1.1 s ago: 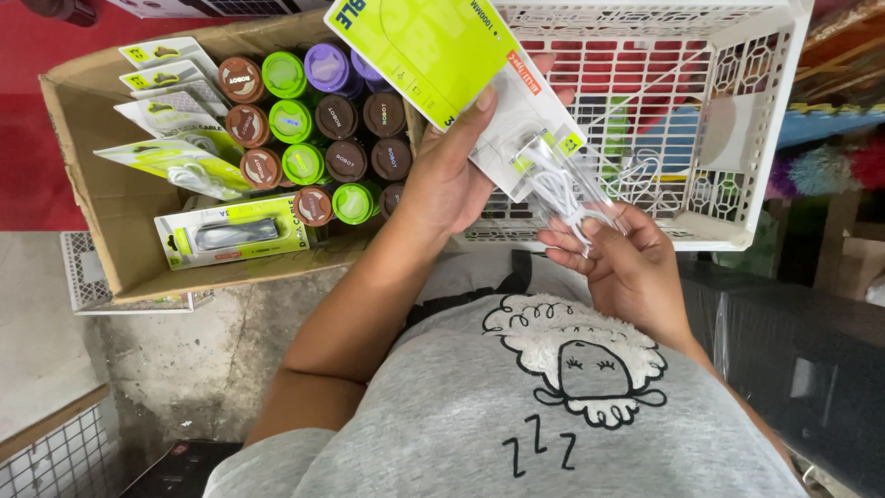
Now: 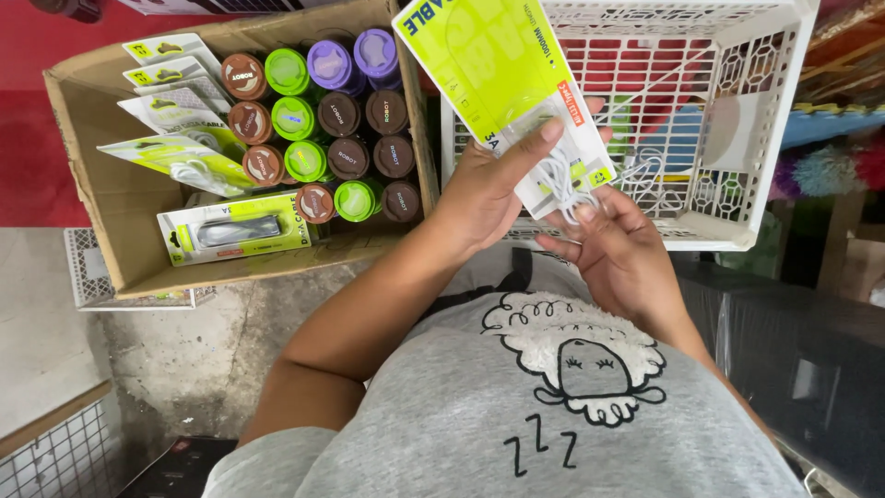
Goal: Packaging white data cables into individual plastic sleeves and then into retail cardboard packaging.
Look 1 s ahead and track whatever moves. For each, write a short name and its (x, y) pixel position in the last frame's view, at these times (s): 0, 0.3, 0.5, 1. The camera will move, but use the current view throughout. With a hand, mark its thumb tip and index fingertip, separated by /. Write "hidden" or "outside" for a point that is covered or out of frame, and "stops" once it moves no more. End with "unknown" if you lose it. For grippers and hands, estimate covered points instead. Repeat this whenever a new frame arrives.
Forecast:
left hand: (552, 128)/(578, 93) (538, 151)/(537, 114) (529, 148)/(527, 119) (535, 142)/(543, 134)

